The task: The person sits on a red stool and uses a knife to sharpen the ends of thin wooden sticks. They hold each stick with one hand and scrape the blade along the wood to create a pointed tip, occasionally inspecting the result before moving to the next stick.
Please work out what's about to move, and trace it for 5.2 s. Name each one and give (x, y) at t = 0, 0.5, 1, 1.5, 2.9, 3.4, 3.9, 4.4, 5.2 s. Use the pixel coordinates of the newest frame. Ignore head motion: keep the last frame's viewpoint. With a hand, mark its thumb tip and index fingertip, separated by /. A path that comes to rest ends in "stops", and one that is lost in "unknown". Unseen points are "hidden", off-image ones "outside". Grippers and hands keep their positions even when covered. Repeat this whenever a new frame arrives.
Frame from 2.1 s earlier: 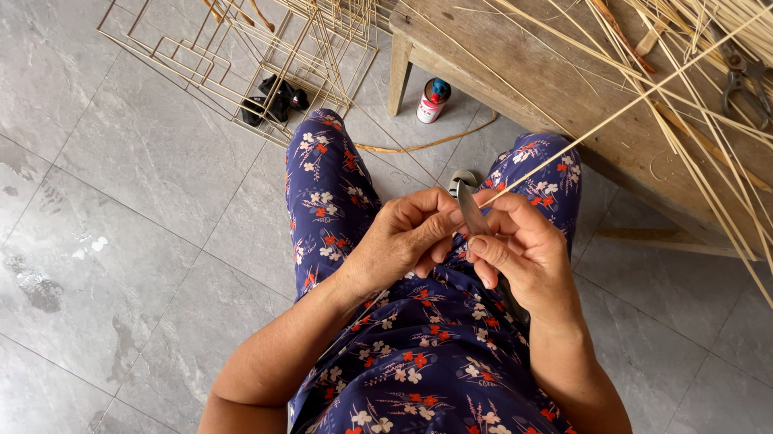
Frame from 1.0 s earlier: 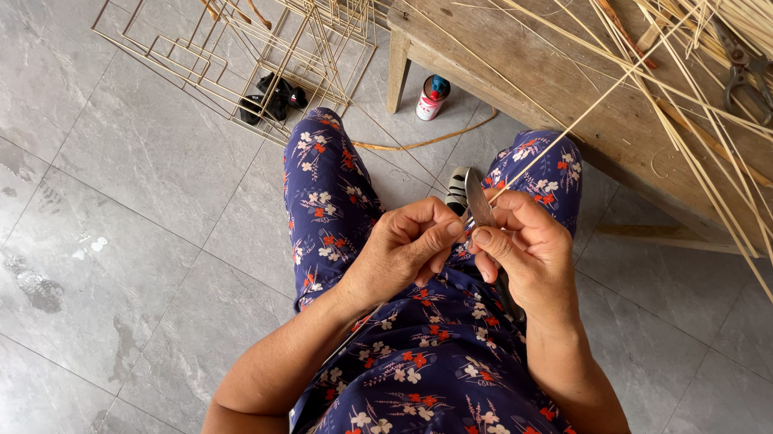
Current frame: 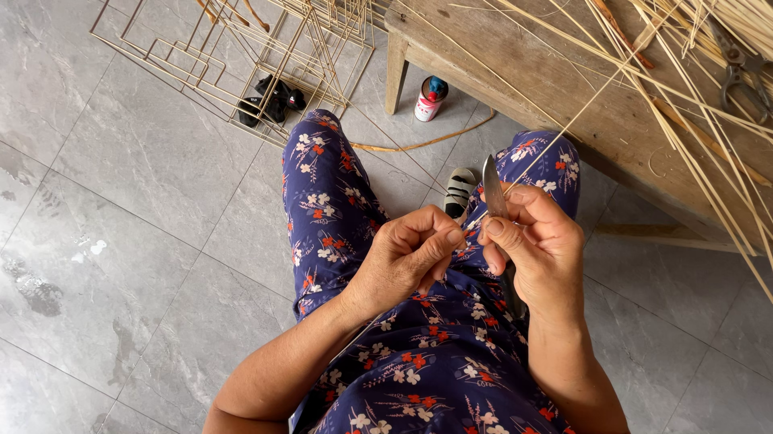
knife with black handle: (502, 229) (501, 231) (509, 227) (489, 234) (527, 220) (554, 202) (593, 215) (506, 231) (670, 184)
thin wooden stick: (531, 166) (532, 169) (529, 173) (505, 179) (518, 183) (502, 193) (415, 190) (460, 201) (443, 199)
left hand: (453, 232)/(460, 245) (447, 227)/(451, 244) (445, 236)/(450, 251) (446, 226)/(457, 248) (428, 238)/(437, 261) (407, 249)/(412, 271) (373, 227)/(387, 247) (395, 236)/(403, 251) (307, 241)/(314, 252)
right hand: (491, 219)/(489, 197) (493, 220)/(491, 195) (501, 209)/(500, 183) (478, 223)/(476, 207) (518, 203)/(518, 180) (554, 179)/(552, 161) (610, 168)/(630, 122) (493, 208)/(482, 180) (692, 140)/(702, 109)

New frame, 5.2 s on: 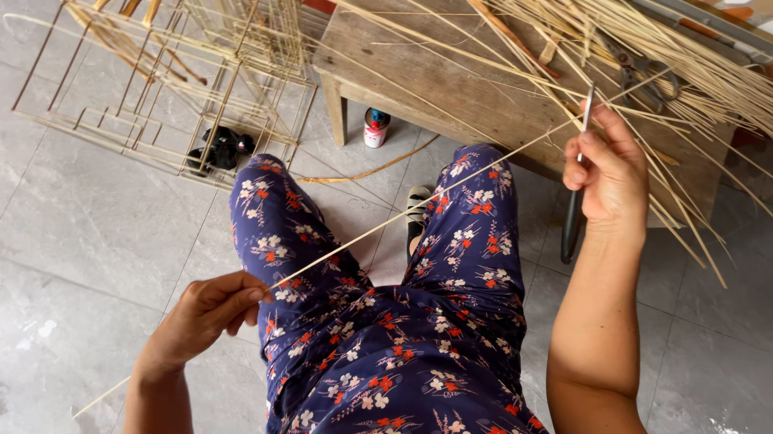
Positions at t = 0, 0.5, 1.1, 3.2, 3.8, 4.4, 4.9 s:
knife with black handle: (579, 175) (503, 202) (469, 225) (586, 221) (389, 280) (449, 238) (405, 262)
thin wooden stick: (380, 225) (378, 239) (395, 242) hidden hidden hidden hidden
thin wooden stick: hidden hidden hidden (136, 179) (310, 197) (332, 213) (407, 172)
left hand: (256, 290)/(267, 300) (315, 289)/(329, 263) (372, 262)/(388, 258) (144, 208)/(158, 191) (266, 199)/(278, 182) (290, 270)/(288, 251) (346, 250)/(360, 251)
right hand: (585, 134)/(587, 106) (497, 182)/(494, 153) (456, 208)/(453, 180) (585, 171)/(579, 179) (377, 253)/(349, 205) (448, 220)/(423, 179) (398, 252)/(378, 213)

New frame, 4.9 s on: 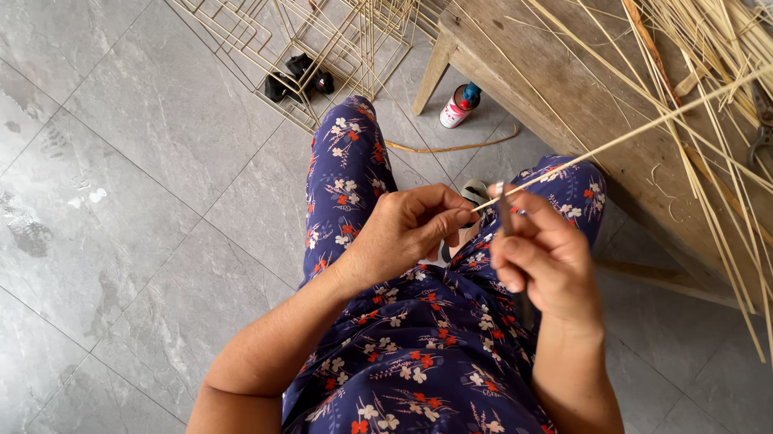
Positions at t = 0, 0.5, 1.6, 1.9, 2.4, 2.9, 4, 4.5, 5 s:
knife with black handle: (513, 251) (501, 244) (510, 242) (515, 246) (528, 236) (522, 242) (575, 225) (541, 233) (605, 229)
thin wooden stick: (568, 164) (577, 160) (580, 169) (571, 175) (568, 181) (539, 202) (489, 235) (462, 249) (463, 251)
left hand: (463, 213)/(470, 220) (472, 223)/(475, 234) (476, 233)/(476, 242) (474, 239)/(473, 246) (462, 244)/(463, 249) (483, 243)/(482, 239) (439, 264)/(433, 265) (473, 243)/(475, 242) (462, 256)/(462, 252)
right hand: (512, 238)/(507, 191) (492, 237)/(491, 208) (497, 232)/(495, 220) (505, 230)/(501, 222) (525, 217)/(519, 208) (518, 224)/(514, 217) (568, 201)/(567, 194) (536, 211)/(536, 203) (609, 203)/(607, 194)

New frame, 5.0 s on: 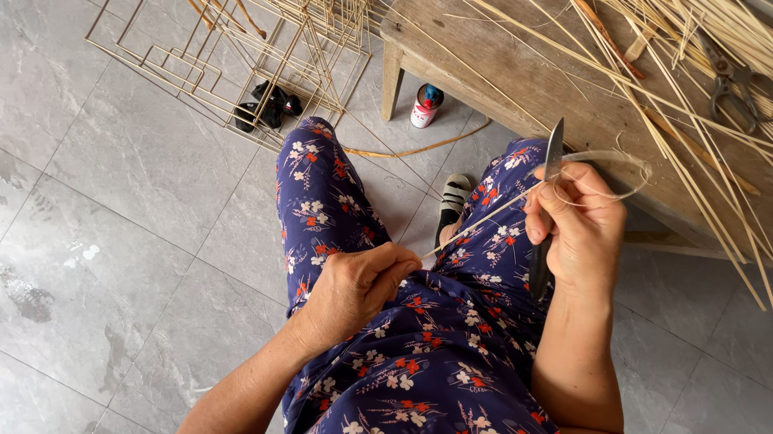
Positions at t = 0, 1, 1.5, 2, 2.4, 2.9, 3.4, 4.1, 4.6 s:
knife with black handle: (546, 210) (578, 243) (528, 240) (428, 216) (419, 209) (415, 226) (555, 138) (521, 126) (526, 99)
thin wooden stick: (417, 262) (397, 260) (358, 114) hidden hidden hidden hidden hidden hidden
left hand: (414, 267)/(415, 263) (431, 261)/(429, 254) (234, 44)/(243, 32) (312, 101)/(274, 71) (324, 91)/(293, 100) (328, 102)/(327, 96) (306, 78)/(273, 46) (343, 48)/(340, 26) (350, 43)/(352, 32)
right hand: (543, 184)/(539, 175) (585, 213)/(565, 225) (548, 194)/(536, 192) (445, 167)/(434, 160) (427, 167)/(410, 162) (406, 191)/(390, 195) (524, 126)/(523, 110) (502, 116)/(509, 115) (511, 88)/(516, 87)

